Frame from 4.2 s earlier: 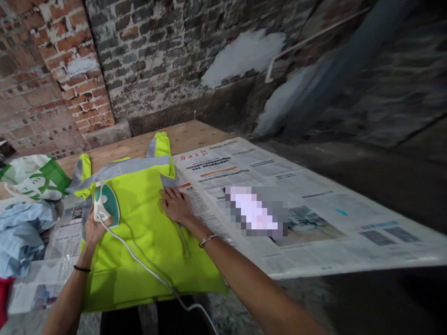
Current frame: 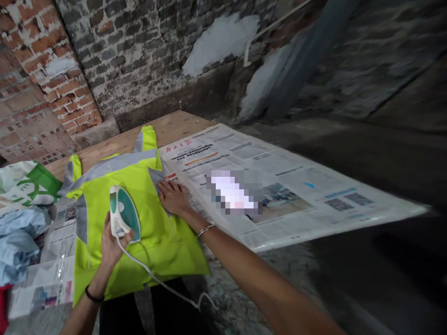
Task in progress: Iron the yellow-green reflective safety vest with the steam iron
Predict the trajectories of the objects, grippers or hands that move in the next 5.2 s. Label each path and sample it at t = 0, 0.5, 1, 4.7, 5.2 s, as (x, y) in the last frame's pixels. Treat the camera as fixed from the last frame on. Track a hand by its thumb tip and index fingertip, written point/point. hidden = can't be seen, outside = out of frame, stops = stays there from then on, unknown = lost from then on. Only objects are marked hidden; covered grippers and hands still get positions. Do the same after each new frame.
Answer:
white and teal steam iron: hidden (138, 176) (148, 212) (139, 212) (124, 201)
right hand: (161, 192)/(157, 184) (161, 192)/(157, 183) (162, 192)/(158, 183) (164, 205)/(159, 193) (165, 205)/(160, 193)

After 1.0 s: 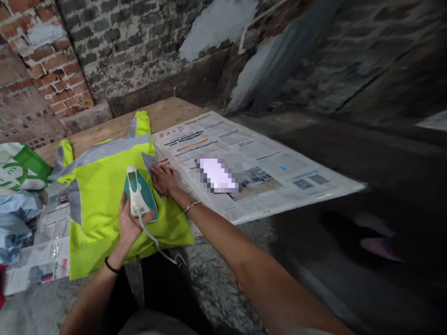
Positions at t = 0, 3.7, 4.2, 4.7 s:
white and teal steam iron: (140, 195) (131, 195) (117, 185) (105, 177)
left hand: (150, 213)/(140, 200) (136, 213)/(126, 198) unknown
right hand: (153, 176)/(150, 168) (155, 188)/(151, 177) (157, 188)/(151, 177) (156, 191)/(151, 180)

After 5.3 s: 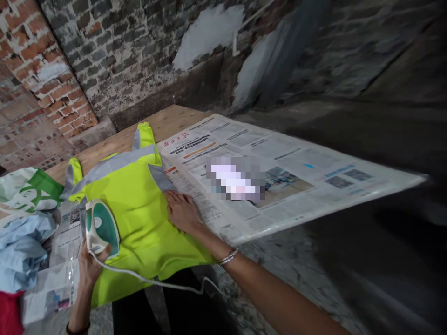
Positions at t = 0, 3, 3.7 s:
right hand: (169, 204)/(162, 192) (187, 213)/(177, 202) (187, 213)/(175, 203)

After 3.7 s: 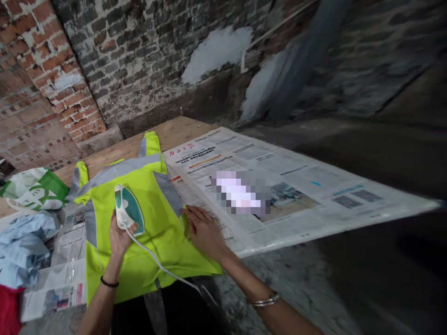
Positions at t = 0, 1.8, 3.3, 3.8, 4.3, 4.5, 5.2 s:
white and teal steam iron: hidden (152, 213) hidden (141, 236) (132, 190) (133, 191) (144, 231)

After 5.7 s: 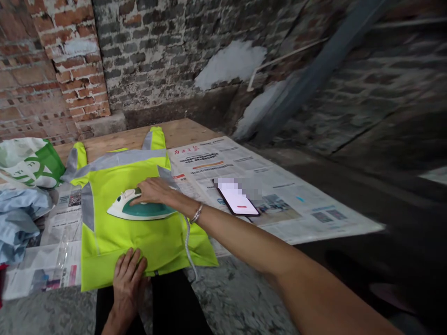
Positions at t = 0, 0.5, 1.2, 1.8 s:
white and teal steam iron: (141, 206) (139, 195) stops
left hand: (141, 273)/(146, 262) (162, 262)/(164, 250) (177, 253)/(183, 247) (183, 257)/(194, 252)
right hand: (129, 205)/(140, 197) (126, 194)/(137, 183) stops

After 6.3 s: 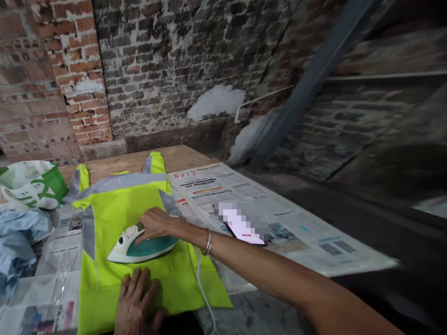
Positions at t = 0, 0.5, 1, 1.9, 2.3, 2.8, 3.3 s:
white and teal steam iron: (143, 244) (123, 206) (141, 237) (144, 202) (146, 244) (129, 196) (141, 243)
left hand: (161, 305)/(158, 283) (163, 308)/(158, 285) (149, 299)/(155, 281) (152, 301)/(157, 282) (157, 305)/(157, 285) (160, 315)/(159, 288) (160, 308)/(159, 287)
right hand: (133, 245)/(143, 231) (111, 199)/(121, 194) (125, 232)/(142, 224) (135, 201)/(143, 194) (134, 242)/(146, 232) (119, 187)/(128, 183) (127, 242)/(139, 232)

